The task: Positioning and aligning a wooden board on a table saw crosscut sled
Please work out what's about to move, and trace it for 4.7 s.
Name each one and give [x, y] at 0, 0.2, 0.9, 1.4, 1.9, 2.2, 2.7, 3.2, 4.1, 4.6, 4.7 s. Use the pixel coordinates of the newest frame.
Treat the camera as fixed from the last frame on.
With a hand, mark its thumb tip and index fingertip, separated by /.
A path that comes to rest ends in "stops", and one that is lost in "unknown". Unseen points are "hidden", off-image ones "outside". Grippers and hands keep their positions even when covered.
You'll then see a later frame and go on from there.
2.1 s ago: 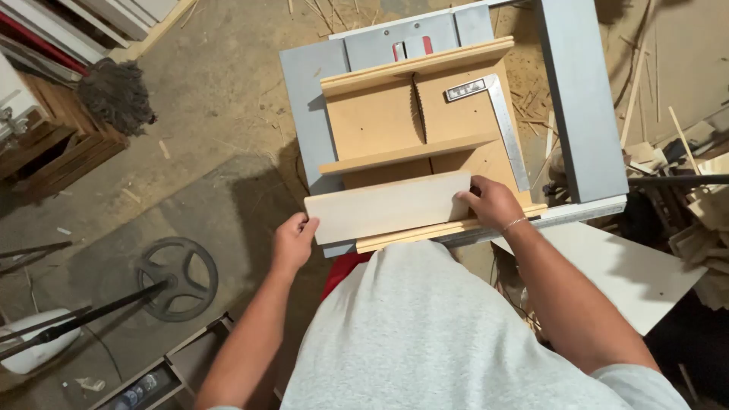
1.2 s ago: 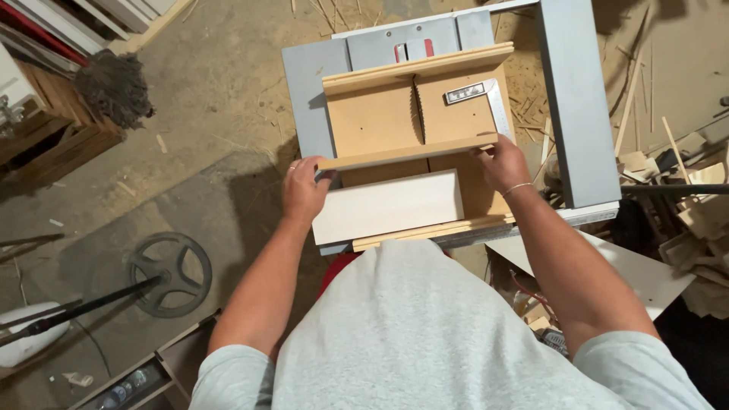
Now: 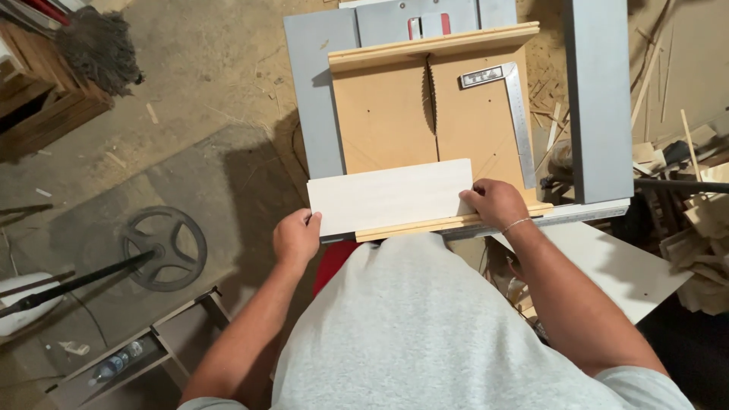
left hand: [319, 217]/[316, 217] [318, 218]/[315, 216] [315, 190]/[315, 178] [319, 195]/[312, 189] [317, 211]/[316, 208] [319, 214]/[316, 209] [323, 235]/[318, 238] [316, 207]/[303, 188] [323, 245]/[318, 234] [324, 210]/[310, 200] [325, 207]/[316, 200]
right hand: [462, 195]/[472, 193] [462, 195]/[471, 193] [455, 183]/[463, 158] [457, 178]/[472, 166] [467, 182]/[474, 182] [468, 182]/[478, 182] [458, 184]/[467, 191] [405, 192]/[402, 168] [399, 185]/[402, 167] [454, 165]/[474, 146] [465, 172]/[479, 168]

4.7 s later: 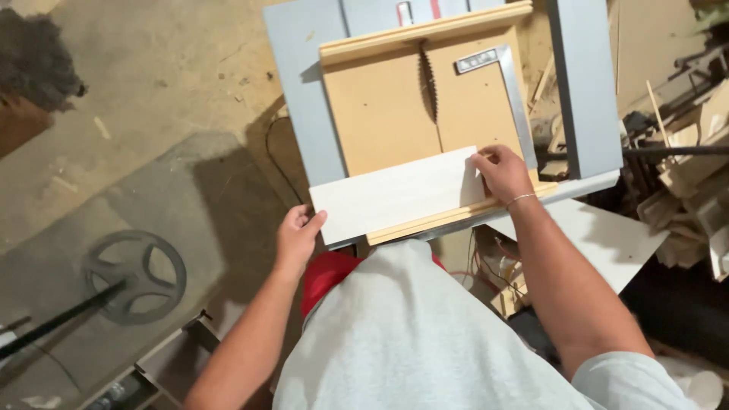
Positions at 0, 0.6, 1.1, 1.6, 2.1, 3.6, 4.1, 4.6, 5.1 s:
left hand: [327, 212]/[314, 205] [318, 215]/[312, 213] [312, 216]/[306, 215] [311, 218]/[305, 215] [314, 223]/[310, 225] [318, 214]/[311, 211] [319, 225]/[317, 228] [325, 229]/[317, 228] [324, 214]/[301, 203]
right hand: [468, 159]/[479, 154] [473, 173]/[473, 173] stops

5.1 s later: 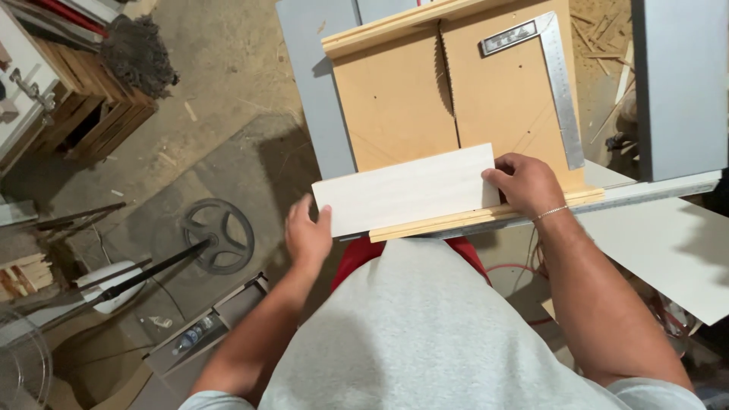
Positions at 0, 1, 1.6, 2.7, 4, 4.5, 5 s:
white-faced wooden board: [407, 190] [402, 191] [403, 194] [412, 191] [443, 216] [440, 216] [414, 184]
metal try square: [558, 68] [558, 68] [549, 64] [538, 17] hidden hidden [528, 44]
left hand: [327, 210]/[309, 197] [433, 247]/[438, 167] [432, 239]/[439, 163] [435, 235]/[444, 163] [450, 251]/[450, 175] [446, 250]/[448, 175] [426, 229]/[429, 149]
right hand: [483, 175]/[491, 168] [481, 179]/[488, 172] [553, 131]/[573, 115] [518, 62]/[539, 24] [407, 255]/[412, 248] [387, 207]/[383, 196] [365, 181]/[368, 179]

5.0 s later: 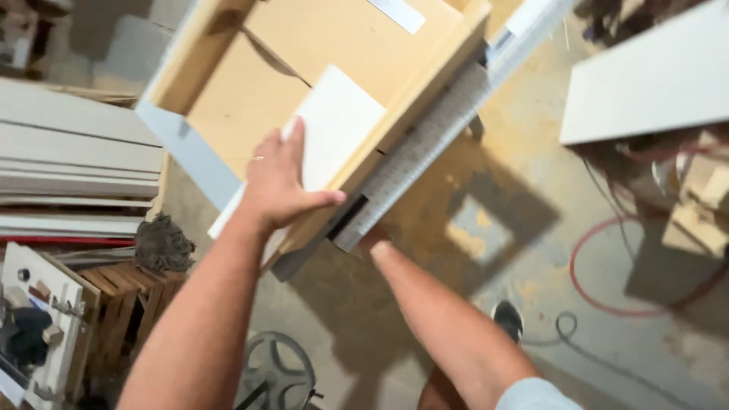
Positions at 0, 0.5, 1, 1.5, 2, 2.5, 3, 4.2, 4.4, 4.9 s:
white-faced wooden board: [298, 159] [297, 167] [287, 189] [276, 185] [270, 165] [267, 165] [279, 169] [278, 169] [277, 170] [290, 169]
wooden crosscut sled: [313, 80] [313, 80] [310, 85] [305, 79] [292, 70] [283, 63] [278, 62] [269, 57] stops
left hand: [346, 202]/[299, 119] [350, 201]/[305, 119] [350, 216]/[304, 132] [335, 209]/[297, 126] [329, 187]/[290, 111] [325, 185]/[288, 109] [327, 187]/[289, 109] [298, 147]/[283, 114] [257, 181]/[223, 175] [243, 237]/[242, 239]
right hand: [312, 213]/[319, 212] [356, 242]/[371, 243] [419, 159]/[388, 114] [420, 136]/[420, 109] [407, 118]/[405, 92] [403, 119]/[395, 92] [400, 124]/[355, 93] [310, 88]/[313, 61] [304, 89]/[309, 64] [306, 86]/[314, 58]

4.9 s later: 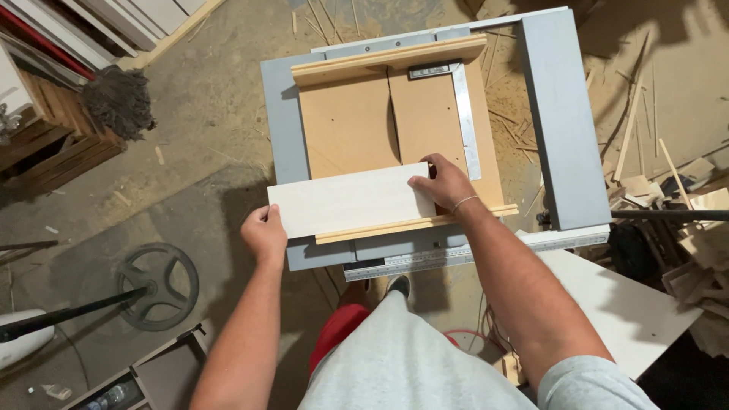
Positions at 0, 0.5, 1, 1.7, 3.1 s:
left hand: [275, 207]/[272, 207] [276, 208]/[275, 210] [274, 208]/[272, 210] [272, 209]/[271, 211] [280, 195]/[276, 189]
right hand: [411, 181]/[422, 162] [413, 180]/[423, 160] [412, 180]/[424, 161] [411, 181]/[424, 162] [428, 161]/[430, 183]

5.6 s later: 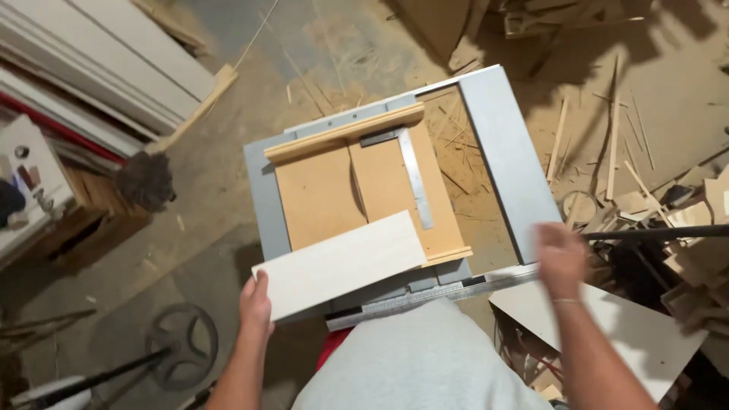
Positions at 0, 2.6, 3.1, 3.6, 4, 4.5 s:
white-faced wooden board: [339, 265] hidden [339, 241] [333, 249] stops
metal try square: [411, 163] outside outside hidden hidden hidden
right hand: [562, 235]/[562, 233] outside outside unknown

